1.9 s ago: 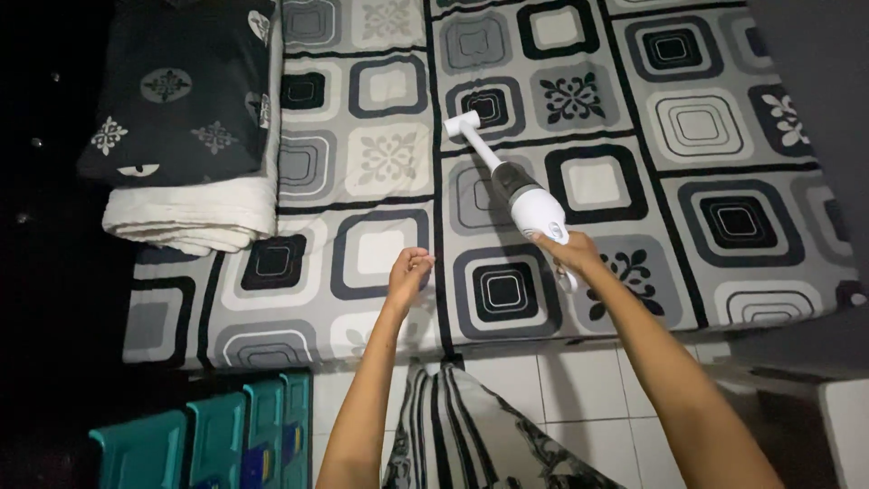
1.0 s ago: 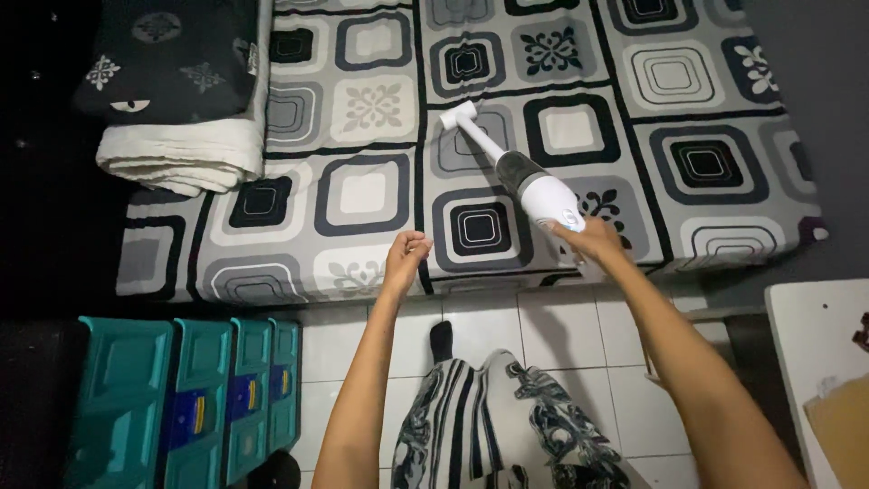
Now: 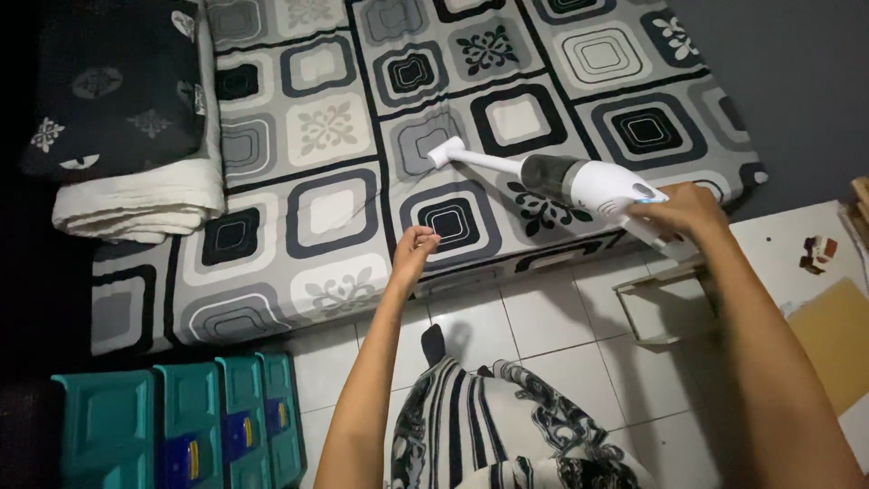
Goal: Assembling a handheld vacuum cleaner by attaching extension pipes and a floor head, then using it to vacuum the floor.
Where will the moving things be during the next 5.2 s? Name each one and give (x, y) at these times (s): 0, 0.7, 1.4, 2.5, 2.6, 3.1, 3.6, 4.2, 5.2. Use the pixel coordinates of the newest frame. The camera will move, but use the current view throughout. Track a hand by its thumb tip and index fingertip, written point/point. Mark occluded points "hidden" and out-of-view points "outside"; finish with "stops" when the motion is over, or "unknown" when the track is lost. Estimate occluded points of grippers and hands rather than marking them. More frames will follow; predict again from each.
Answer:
white handheld vacuum with tube: (559, 179) (567, 215) (577, 234) (726, 204) (751, 201) (730, 129) (741, 170) (750, 121) (596, 215)
small white nozzle: (445, 151) (446, 174) (454, 177) (562, 191) (580, 196) (608, 92) (623, 156) (664, 32) hidden
left hand: (436, 238)/(432, 231) (469, 254)/(466, 247) (488, 253)/(487, 244) (546, 263)/(541, 255) (546, 262)/(542, 255) (550, 265)/(544, 257) (546, 265)/(540, 259) (600, 256)/(599, 247) (599, 289)/(580, 241)
right hand: (630, 211)/(648, 214) (645, 225)/(657, 255) (662, 262)/(661, 291) outside outside (808, 191)/(820, 193) (841, 213)/(865, 205) (795, 217)/(802, 212) (684, 177)/(683, 171)

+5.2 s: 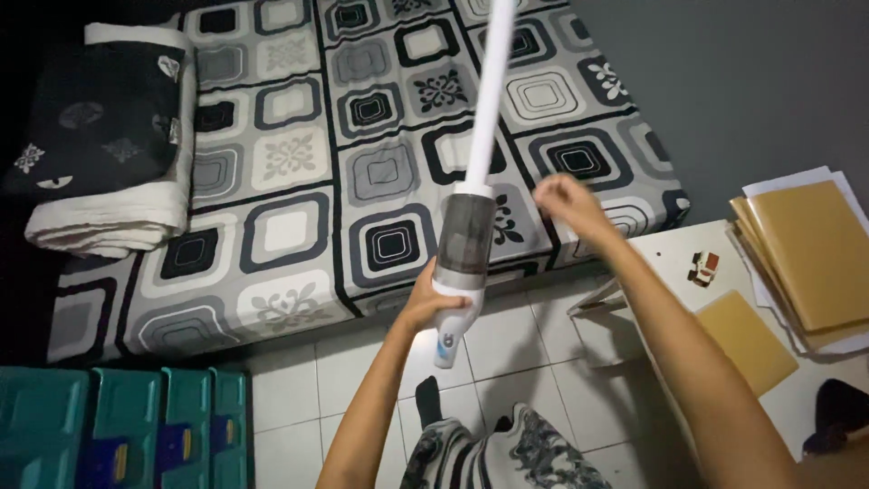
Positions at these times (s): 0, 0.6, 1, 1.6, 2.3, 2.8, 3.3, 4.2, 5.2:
white handheld vacuum with tube: (466, 234) (459, 297) (446, 275) (419, 252) (363, 211) (358, 167) (361, 131) (362, 144) (379, 142)
small white nozzle: hidden (701, 8) (740, 48) (597, 124) (528, 220) (473, 253) (451, 191) (448, 236) (448, 243)
left hand: (467, 301)/(458, 258) (422, 360)/(448, 304) (407, 328)/(429, 279) (369, 261)/(385, 234) (349, 189)/(345, 173) (413, 182)/(429, 186) (405, 161)/(409, 169) (431, 185)/(424, 191) (435, 180)/(430, 189)
right hand: (533, 198)/(539, 193) (552, 115)/(553, 140) (574, 120)/(567, 133) (521, 193)/(511, 168) (439, 218)/(446, 214) (417, 208)/(418, 208) (459, 170)/(432, 175) (436, 210)/(446, 214) (436, 219)/(441, 231)

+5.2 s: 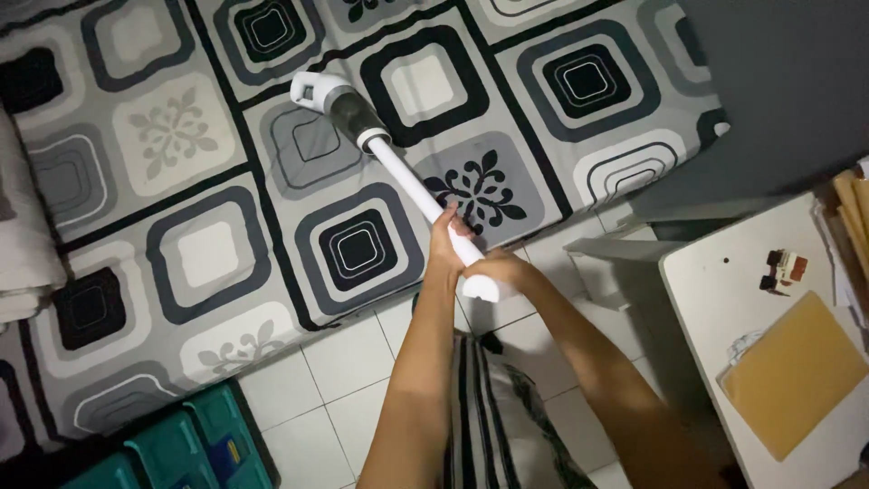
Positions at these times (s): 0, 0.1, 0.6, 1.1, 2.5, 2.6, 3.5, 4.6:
white handheld vacuum with tube: (354, 117) (355, 116) (294, 113) (298, 146) (438, 164) stops
small white nozzle: (481, 287) (484, 292) (523, 285) (542, 268) outside outside (803, 462) (803, 462)
left hand: (456, 202)/(450, 218) (459, 202)/(452, 219) (399, 182)/(397, 189) (422, 223)/(414, 231) outside outside outside outside
right hand: (466, 275)/(472, 279) (470, 278)/(478, 280) (510, 275)/(516, 275) (531, 255)/(538, 259) outside outside outside outside

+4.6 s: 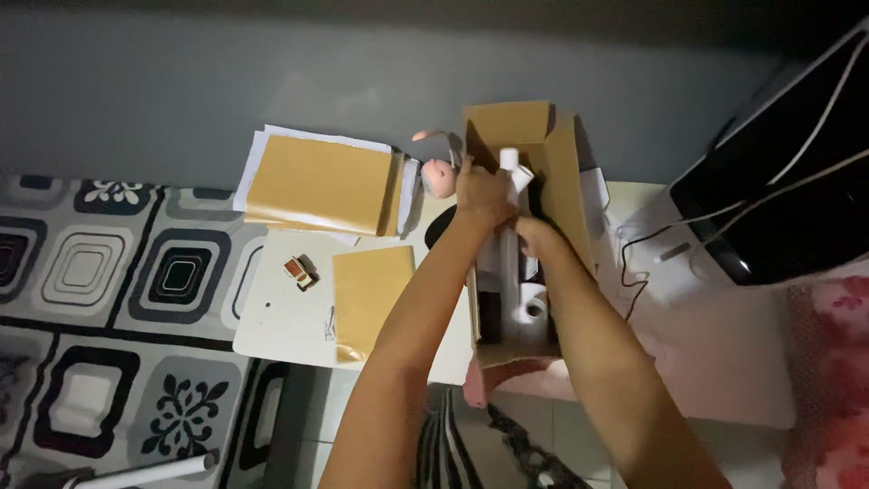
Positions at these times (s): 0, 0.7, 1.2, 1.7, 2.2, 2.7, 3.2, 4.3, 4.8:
white handheld vacuum with tube: (57, 484) (57, 484) (57, 484) (57, 484) (57, 484) (57, 484) (57, 484) outside outside
wide white floor head: (494, 234) (436, 202) (132, 427) outside outside outside stops
white extension pipe: (509, 244) (546, 159) (259, 270) (157, 382) (194, 409) (200, 412) (178, 414) (174, 423) (177, 425)
left hand: (517, 213)/(497, 179) (385, 160)/(385, 145) (62, 384)/(69, 372) outside outside outside (178, 438)/(188, 434) (116, 417)/(137, 408) (130, 427)/(150, 418)
right hand: (502, 202)/(508, 199) (529, 152)/(535, 126) (181, 248)/(168, 203) (123, 399)/(132, 367) (172, 421)/(179, 401) (181, 427)/(190, 404) (140, 402)/(164, 405) (136, 440)/(160, 423) (150, 442)/(180, 421)

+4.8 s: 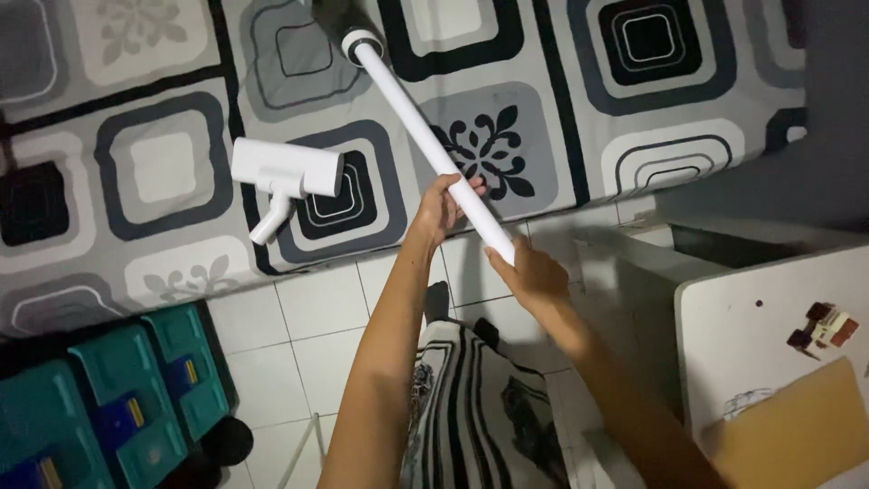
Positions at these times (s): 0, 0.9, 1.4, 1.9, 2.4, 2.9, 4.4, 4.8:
white handheld vacuum with tube: (348, 24) (346, 22) (381, 24) (387, 21) (376, 16) (369, 22) (349, 22) (327, 27)
white extension pipe: (513, 258) (551, 274) (607, 171) (479, 253) (520, 268) (536, 293) (530, 291) (602, 154)
left hand: (455, 175)/(465, 176) (456, 165)/(467, 172) (450, 160)/(480, 165) (465, 183)/(473, 182) (451, 152)/(471, 166) (452, 161)/(466, 173) (439, 150)/(452, 161) (422, 138)/(436, 145)
right hand: (488, 252)/(511, 250) (510, 219)/(514, 225) (620, 171)/(627, 164) (506, 261)/(497, 241) (497, 259)/(505, 253) (510, 282)/(529, 288) (500, 269)/(516, 277) (613, 139)/(572, 163)

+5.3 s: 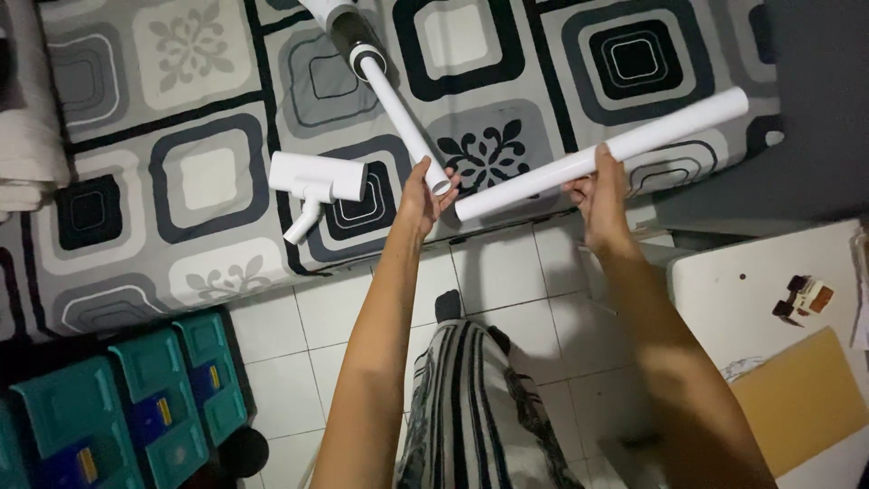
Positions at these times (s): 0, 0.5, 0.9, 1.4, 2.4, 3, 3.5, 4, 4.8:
white handheld vacuum with tube: (354, 37) (345, 46) (351, 43) (353, 44) (363, 39) (352, 38) (350, 39) (346, 47) (311, 30)
white extension pipe: (600, 156) (545, 164) (522, 266) (521, 284) (514, 294) (494, 288) (513, 274) (501, 278) (477, 268)
left hand: (425, 158)/(440, 163) (411, 167)/(427, 173) (409, 172)/(422, 174) (411, 172)/(438, 180) (438, 157)/(457, 159) (417, 146)/(437, 157) (417, 156)/(441, 156) (428, 173)/(449, 171) (394, 142)/(408, 163)
right hand: (608, 148)/(589, 159) (522, 190)/(533, 168) (502, 263)/(503, 242) (493, 281)/(498, 272) (499, 299)/(514, 296) (503, 273)/(485, 263) (492, 270)/(506, 263) (478, 259)/(485, 273) (459, 268)/(483, 259)

